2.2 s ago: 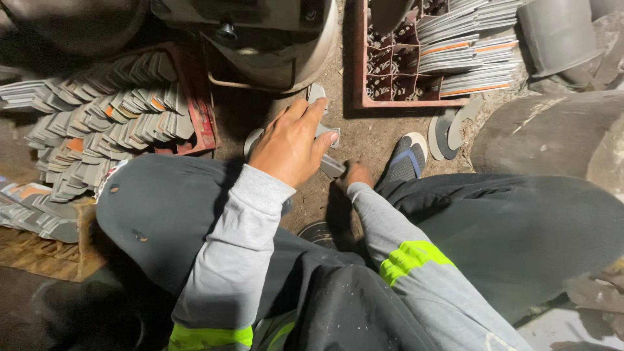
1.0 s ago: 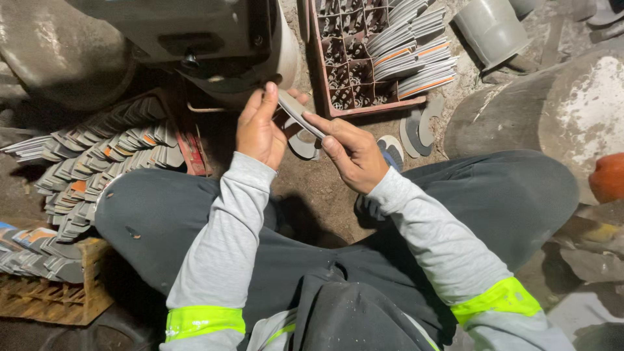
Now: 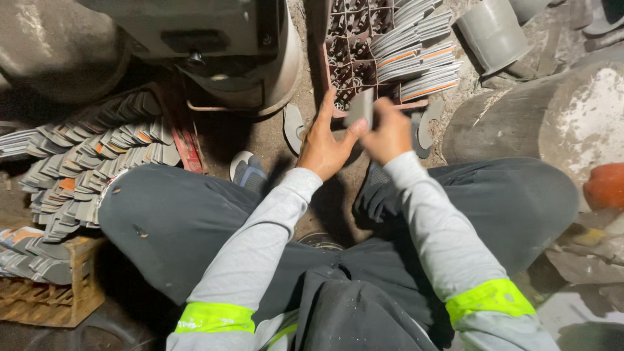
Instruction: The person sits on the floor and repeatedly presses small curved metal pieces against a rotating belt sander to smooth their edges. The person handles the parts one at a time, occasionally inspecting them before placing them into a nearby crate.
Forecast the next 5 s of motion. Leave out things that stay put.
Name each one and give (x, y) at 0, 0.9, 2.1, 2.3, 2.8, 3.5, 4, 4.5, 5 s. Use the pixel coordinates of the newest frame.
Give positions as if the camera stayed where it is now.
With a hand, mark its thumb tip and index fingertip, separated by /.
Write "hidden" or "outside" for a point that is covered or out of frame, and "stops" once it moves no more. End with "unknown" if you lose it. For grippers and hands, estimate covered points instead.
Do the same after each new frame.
small stack of curved grey plates: (361, 107) (410, 89) hidden hidden hidden hidden hidden hidden hidden
light grey curved plate: (292, 128) (292, 128) (284, 118) (294, 120) (338, 65) (320, 73) (334, 63) (318, 43) (352, 86)
left hand: (363, 121)/(330, 83) (343, 133)/(332, 111) (264, 109)/(258, 93) (297, 138)/(278, 115) (335, 124)/(330, 87) (332, 122)/(328, 91) (327, 134)/(324, 97) (326, 96)/(323, 67) (319, 146)/(326, 109)
right hand: (358, 119)/(368, 106) (400, 79)/(411, 74) (286, 152)/(297, 135) (300, 127)/(309, 114) (355, 80)/(349, 46) (354, 82)/(332, 30) (351, 85)/(339, 50) (341, 49)/(328, 1) (372, 99)/(352, 79)

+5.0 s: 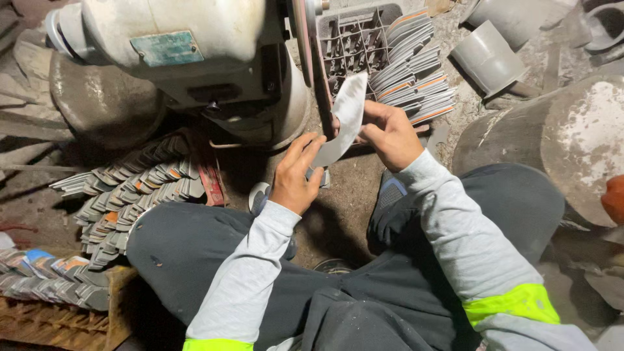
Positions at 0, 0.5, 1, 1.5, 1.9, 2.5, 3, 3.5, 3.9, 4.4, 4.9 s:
light grey curved plate: (346, 119) (313, 81) (344, 112) (315, 81) (315, 84) (350, 135) (317, 94) (321, 126) (321, 99) (318, 114) (316, 99)
left hand: (318, 172)/(321, 140) (321, 124)/(313, 104) (314, 166)/(315, 135) (323, 118)/(314, 100) (321, 124)/(320, 103) (341, 186)/(328, 134) (321, 124)/(314, 109) (329, 169)/(313, 138) (327, 150)/(319, 119) (323, 158)/(313, 129) (322, 147)/(319, 120)
right hand: (359, 129)/(339, 113) (332, 76)/(315, 46) (354, 134)/(336, 118) (332, 87)/(317, 51) (331, 91)/(316, 57) (367, 142)/(359, 124) (330, 96)/(316, 57) (347, 124)/(326, 100) (342, 113)/(323, 85) (342, 115)/(320, 92) (341, 112)/(321, 83)

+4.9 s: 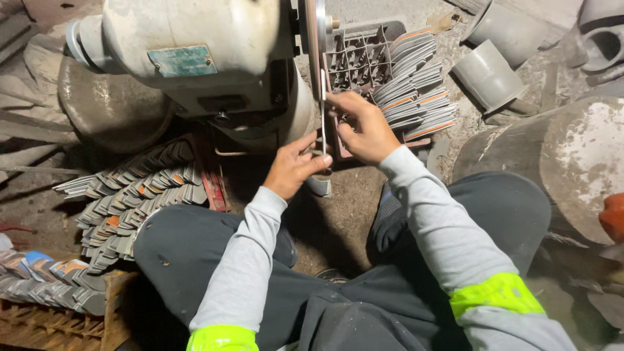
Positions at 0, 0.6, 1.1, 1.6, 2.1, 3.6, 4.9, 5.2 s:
light grey curved plate: (323, 112) (348, 155) (336, 99) (320, 84) (344, 138) (337, 165) (349, 215) (349, 215)
dark grey curved plate: hidden hidden hidden hidden (312, 160) (312, 160) (312, 154) (337, 160)
left hand: (327, 159)/(325, 131) (317, 171)/(326, 133) (345, 151)/(348, 131) (326, 111)/(330, 102) (326, 189)/(319, 162) (324, 203)/(321, 178) (312, 183)/(298, 157) (325, 180)/(316, 152)
right hand: (347, 125)/(328, 97) (355, 151)/(350, 148) (350, 109)/(344, 94) (338, 91)/(323, 57) (357, 154)/(347, 145) (353, 176)/(342, 156) (331, 156)/(325, 150) (377, 144)/(363, 129)

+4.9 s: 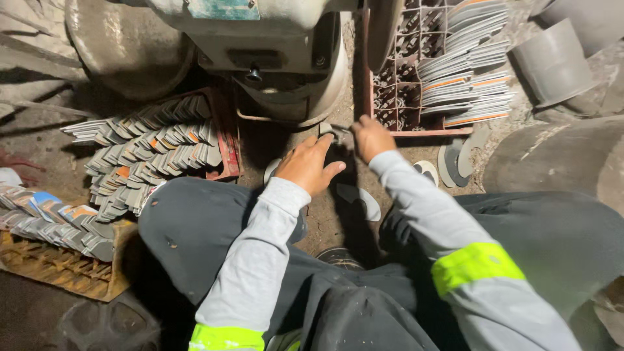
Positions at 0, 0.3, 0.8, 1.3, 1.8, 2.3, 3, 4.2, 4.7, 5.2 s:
dark grey curved plate: (341, 131) (380, 148) (400, 88) (383, 66) (401, 109) (384, 55) (413, 110) (402, 89) (384, 67) (390, 145)
left hand: (342, 166)/(329, 134) (359, 166)/(352, 132) (385, 141)/(389, 131) (373, 113)/(375, 104) (362, 156)/(354, 120) (378, 92)/(379, 89) (369, 158)/(367, 118) (384, 146)/(384, 119) (374, 118)/(379, 116) (409, 200)/(391, 182)
right hand: (360, 134)/(354, 127) (425, 132)/(413, 114) (412, 79)/(423, 34) (394, 72)/(388, 25) (419, 114)/(408, 82) (396, 59)/(389, 11) (427, 118)/(413, 84) (410, 113)/(404, 67) (392, 89)/(387, 40) (396, 177)/(381, 141)

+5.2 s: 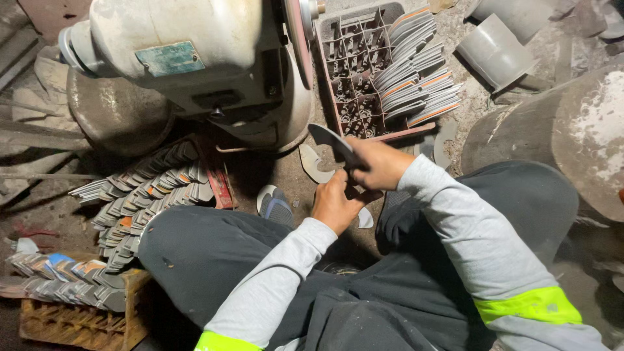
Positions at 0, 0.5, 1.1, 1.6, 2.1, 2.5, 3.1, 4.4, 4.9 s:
dark grey curved plate: (337, 146) (327, 119) (315, 85) (318, 126) (314, 88) (321, 126) (336, 122) (318, 107) (339, 140)
left hand: (372, 194)/(353, 181) (343, 171)/(318, 131) (323, 112)/(324, 95) (332, 170)/(301, 132) (322, 114)/(325, 102) (319, 176)/(297, 129) (330, 156)/(348, 149) (332, 140)/(336, 127) (326, 180)/(319, 135)
right hand: (355, 174)/(336, 146) (344, 99)/(340, 91) (329, 85)/(313, 52) (356, 130)/(340, 111) (329, 87)/(313, 56) (365, 101)/(346, 105) (366, 90)/(361, 89) (337, 95)/(316, 71) (360, 131)/(352, 126)

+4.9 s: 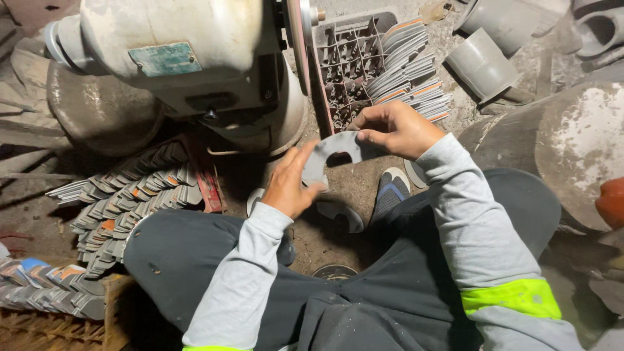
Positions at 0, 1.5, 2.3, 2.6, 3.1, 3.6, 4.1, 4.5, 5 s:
dark grey curved plate: (334, 145) (331, 138) (312, 94) (311, 82) (332, 130) (309, 91) (330, 131) (345, 151) (312, 97)
left hand: (321, 185)/(315, 140) (319, 185)/(315, 158) (323, 146)/(323, 122) (315, 119)/(313, 102) (313, 178)/(310, 144) (317, 129)/(319, 114) (329, 185)/(318, 161) (326, 186)/(324, 135) (320, 140)/(322, 122)
right hand: (356, 137)/(348, 132) (353, 137)/(335, 112) (328, 96)/(314, 70) (325, 76)/(310, 45) (351, 135)/(337, 112) (326, 97)/(311, 61) (344, 156)/(325, 132) (358, 152)/(344, 133) (327, 95)/(316, 82)

